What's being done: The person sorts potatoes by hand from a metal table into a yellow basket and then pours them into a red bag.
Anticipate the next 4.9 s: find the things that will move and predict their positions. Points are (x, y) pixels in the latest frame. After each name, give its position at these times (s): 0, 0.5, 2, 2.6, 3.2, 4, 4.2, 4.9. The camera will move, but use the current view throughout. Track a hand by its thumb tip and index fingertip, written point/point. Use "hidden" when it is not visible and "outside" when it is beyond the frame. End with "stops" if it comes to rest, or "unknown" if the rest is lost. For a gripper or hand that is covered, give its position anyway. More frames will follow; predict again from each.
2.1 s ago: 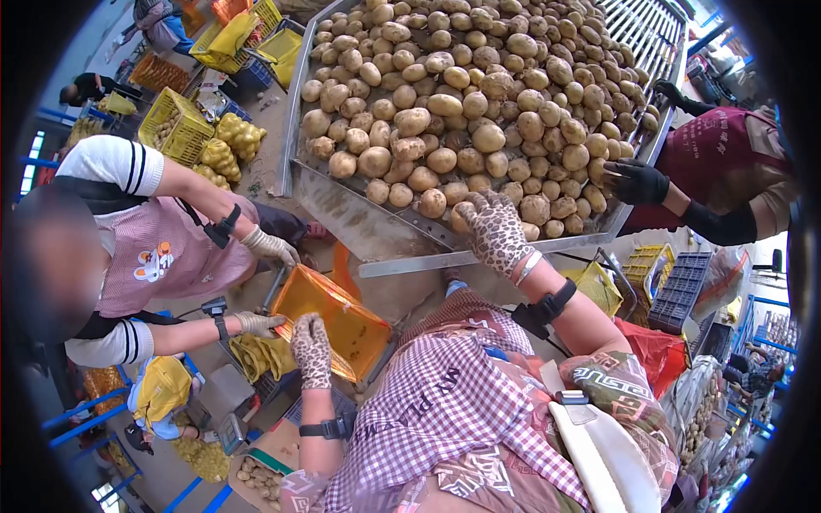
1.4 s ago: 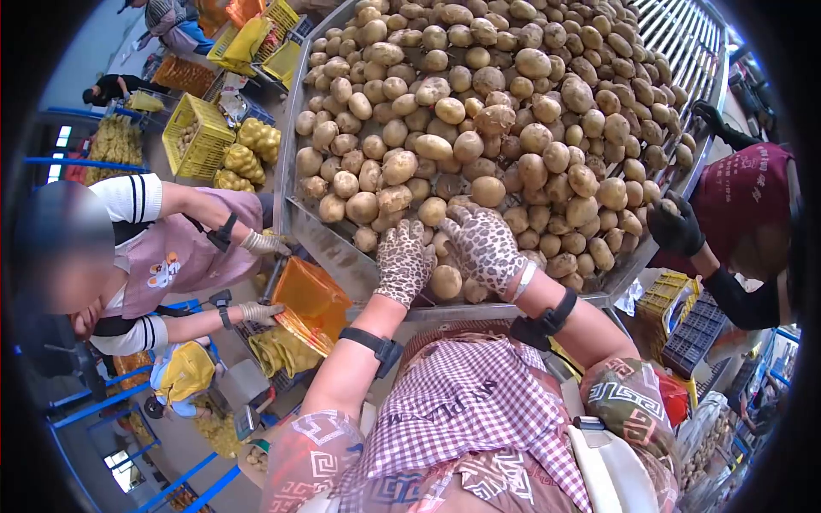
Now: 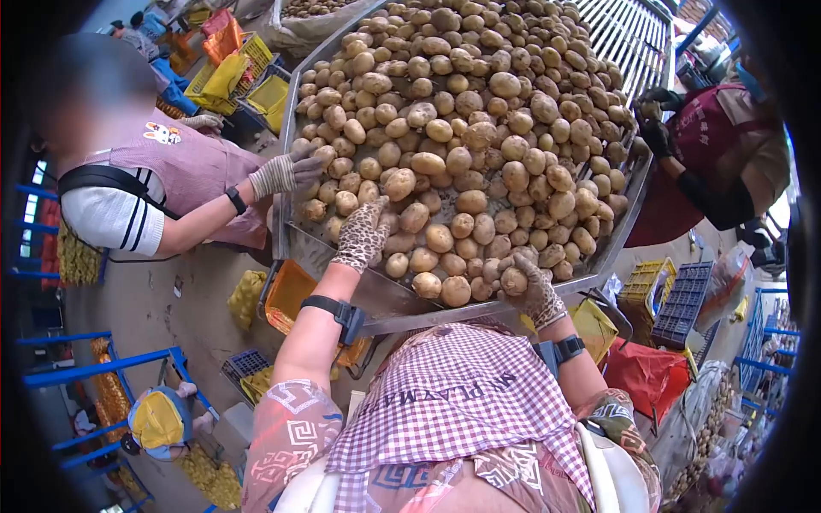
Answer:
rough brown potato: (513, 281) (548, 309) (574, 449) hidden hidden hidden hidden hidden
smooth pale potato: hidden hidden hidden hidden hidden (442, 238) (442, 238) (417, 220)
oval tan potato: hidden hidden hidden hidden hidden hidden (485, 223) (455, 187)
left hand: (387, 220)/(382, 200) (456, 201)/(451, 168) (526, 319)/(534, 281) (510, 309)/(509, 266) (427, 301)/(435, 269) (433, 260)/(433, 231) (439, 257)/(444, 225) (394, 197)/(431, 201)
right hand: (520, 256)/(500, 260) (566, 299)/(547, 293) (581, 444)/(578, 448) (653, 389)/(650, 385) (503, 304)/(512, 280) (508, 254)/(510, 235) (489, 241)/(489, 226) (460, 176)/(450, 179)

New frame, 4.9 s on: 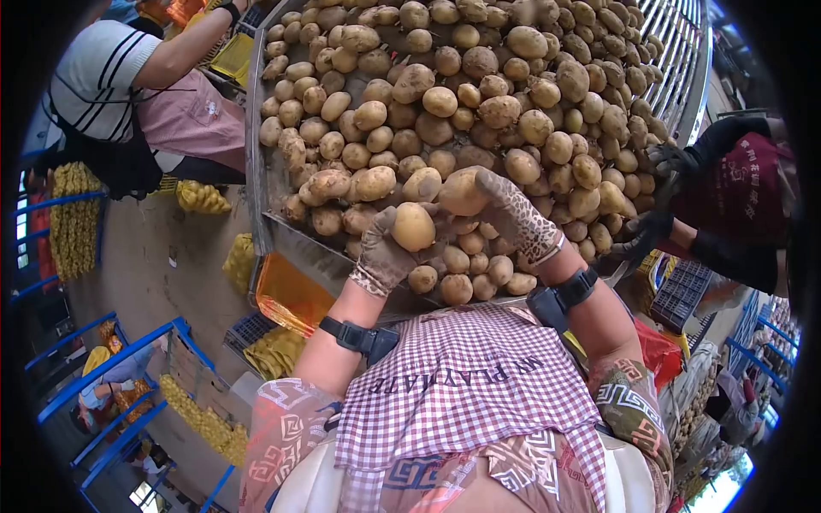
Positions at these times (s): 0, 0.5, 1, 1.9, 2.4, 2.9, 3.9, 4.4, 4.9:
smooth pale potato: (413, 227) (348, 342) hidden hidden hidden hidden hidden hidden hidden
oval tan potato: (462, 192) (358, 313) hidden hidden hidden hidden hidden hidden hidden
oval tan potato: hidden hidden hidden (375, 191) (352, 312) hidden hidden hidden hidden
oval pale potato: hidden hidden hidden (444, 187) (373, 287) hidden hidden hidden hidden
blotchy tan potato: hidden hidden hidden hidden (408, 213) (408, 213) (405, 185) (366, 247) (318, 319)
round tan potato: hidden hidden hidden hidden hidden hidden hidden (437, 218) (315, 289)
left hand: (383, 203)/(431, 199) (327, 326)/(363, 291) (302, 285)/(285, 274) (350, 172)/(382, 168) (342, 288)/(369, 264) (312, 288)/(292, 273) (415, 207)/(385, 165) (347, 219)/(386, 211) (301, 299)/(313, 284)
right hand: (468, 183)/(455, 176) (370, 329)/(361, 290) (439, 275)/(437, 257) (464, 157)/(429, 162) (401, 288)/(383, 259) (466, 274)/(462, 259) (414, 249)/(411, 232) (453, 195)/(418, 203) (377, 256)/(371, 241)

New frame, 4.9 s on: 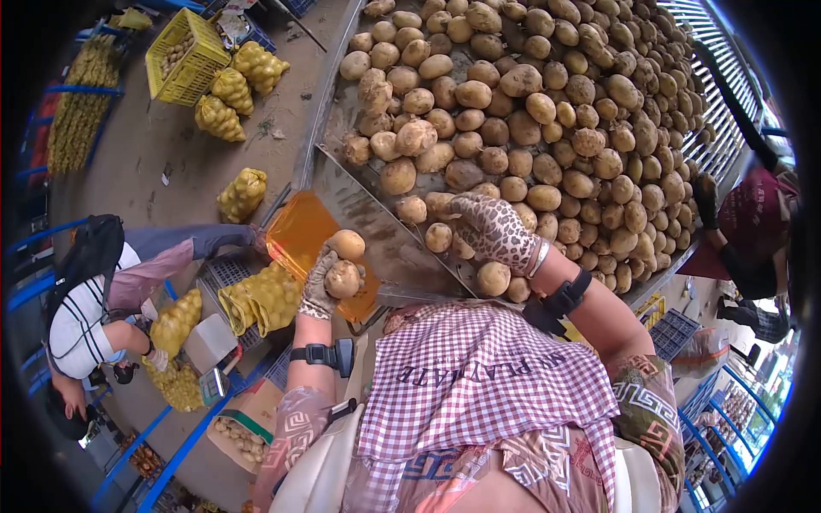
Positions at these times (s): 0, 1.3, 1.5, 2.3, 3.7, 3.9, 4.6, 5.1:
oval tan potato: hidden (387, 270) (373, 306) hidden hidden hidden hidden hidden
brown potato: hidden (396, 243) (378, 280) hidden hidden hidden hidden hidden
small tan potato: hidden hidden hidden hidden (333, 294) (337, 265) hidden hidden
round tan potato: hidden hidden hidden hidden (497, 280) (497, 280) (485, 256) (455, 262)
left hand: (330, 252)/(344, 239) (359, 240)/(400, 225) (352, 274)/(381, 257) (398, 166)/(405, 134) (326, 271)/(336, 260) (320, 257)/(323, 256) (483, 233)/(497, 242) (473, 223)/(492, 228)
right hand: (452, 230)/(445, 212) (402, 258)/(389, 213) (392, 297)/(365, 258) (482, 254)/(472, 232) (564, 250)/(562, 236) (534, 282)/(524, 265) (519, 266)/(520, 231) (562, 188)/(549, 179)

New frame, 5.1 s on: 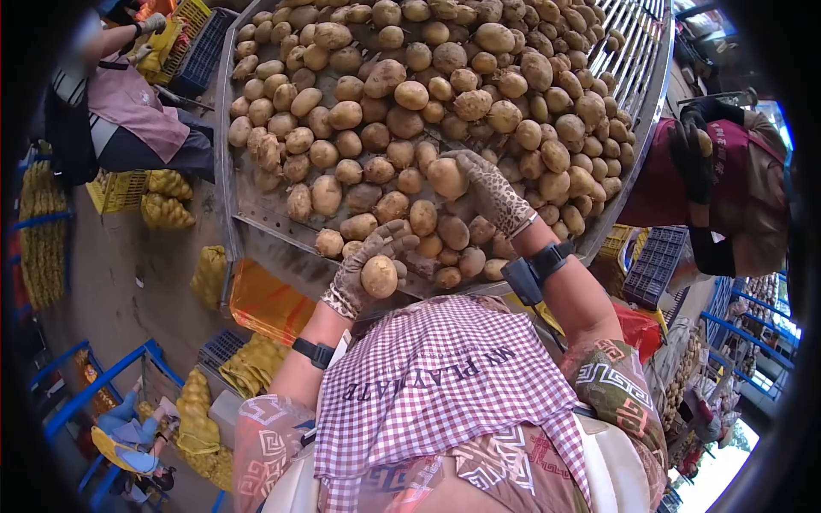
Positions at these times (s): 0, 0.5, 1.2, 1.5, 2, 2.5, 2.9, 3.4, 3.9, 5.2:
round tan potato: (380, 276) (288, 337) hidden hidden hidden hidden hidden hidden hidden hidden
plump tan potato: (446, 177) (280, 306) hidden hidden hidden hidden hidden hidden hidden hidden
oval pale potato: hidden hidden hidden hidden (331, 223) (298, 324) hidden hidden hidden hidden
oval tan potato: hidden hidden hidden hidden (367, 162) (286, 302) hidden hidden hidden hidden
smooth yellow potato: hidden hidden hidden hidden hidden (423, 158) (451, 150) (414, 184) (332, 243) (282, 306)
large rough potato: hidden hidden hidden hidden hidden (291, 205) (291, 205) (316, 199) (333, 284) (302, 341)
left hand: (375, 235)/(400, 232) (256, 309)/(280, 290) (298, 166)/(285, 141) (366, 130)/(357, 99) (308, 186)/(342, 180) (275, 301)/(288, 298) (291, 235)/(283, 216) (318, 197)/(329, 174) (313, 251)/(344, 225) (253, 322)/(277, 297)
right hand: (452, 164)/(441, 160) (420, 190)/(412, 173) (435, 171)/(434, 143) (407, 138)/(397, 117) (370, 189)/(355, 143) (418, 172)/(421, 143) (462, 137)/(443, 135) (427, 165)/(407, 166) (355, 192)/(324, 164) (313, 337)/(287, 299)

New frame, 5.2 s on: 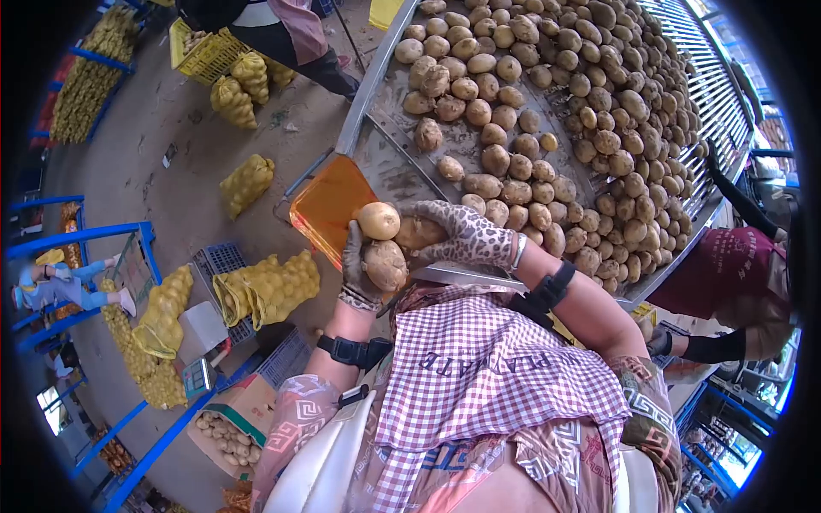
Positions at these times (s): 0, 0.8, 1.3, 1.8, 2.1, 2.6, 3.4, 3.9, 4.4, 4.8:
smooth yellow potato: (378, 221) (369, 203) (459, 183) (496, 176) (488, 118) (488, 118) (488, 118) hidden hidden hidden
large rough potato: (385, 265) (386, 246) (462, 227) (489, 230) (487, 233) (517, 224) hidden hidden hidden hidden
large brown potato: (418, 232) (469, 262) (525, 259) (525, 259) (525, 259) hidden hidden hidden hidden hidden
left hand: (338, 221)/(381, 209) (342, 208)/(381, 186) (441, 173)/(470, 181) (486, 183)/(514, 186) (482, 183)/(497, 183) (467, 157)/(464, 123) (339, 208)/(330, 198) (500, 231)/(505, 211) (505, 197)/(504, 173) (491, 248)/(496, 243)
right hand: (426, 257)/(413, 209) (450, 239)/(451, 231) (511, 235)/(509, 227) (519, 220)/(514, 218) (511, 221)/(510, 218) (532, 210)/(506, 205) (501, 279)/(480, 272) (580, 305)/(575, 299) (588, 296)/(591, 286) (593, 289)/(593, 283)

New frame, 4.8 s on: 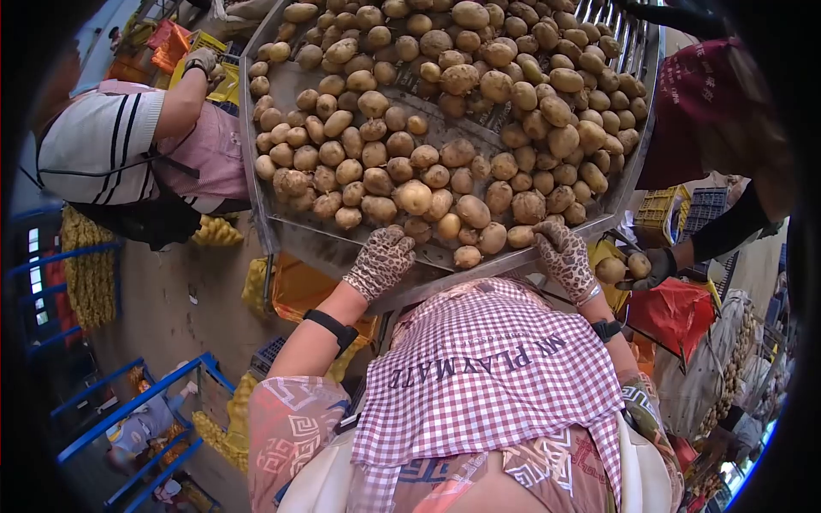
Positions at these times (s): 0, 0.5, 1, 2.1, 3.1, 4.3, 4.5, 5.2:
left hand: (411, 260)/(414, 252) (501, 249)/(504, 239) (254, 381)/(255, 366) (371, 346)/(360, 326) (381, 342)/(371, 326) (387, 282)/(373, 277) (393, 285)/(386, 285) (391, 284)/(384, 283)
right hand: (539, 237)/(537, 230) (547, 230)/(545, 222) (538, 218)/(546, 166) (418, 298)/(424, 285) (418, 282)/(426, 280) (511, 250)/(507, 239) (504, 255)/(499, 238) (521, 248)/(521, 231)

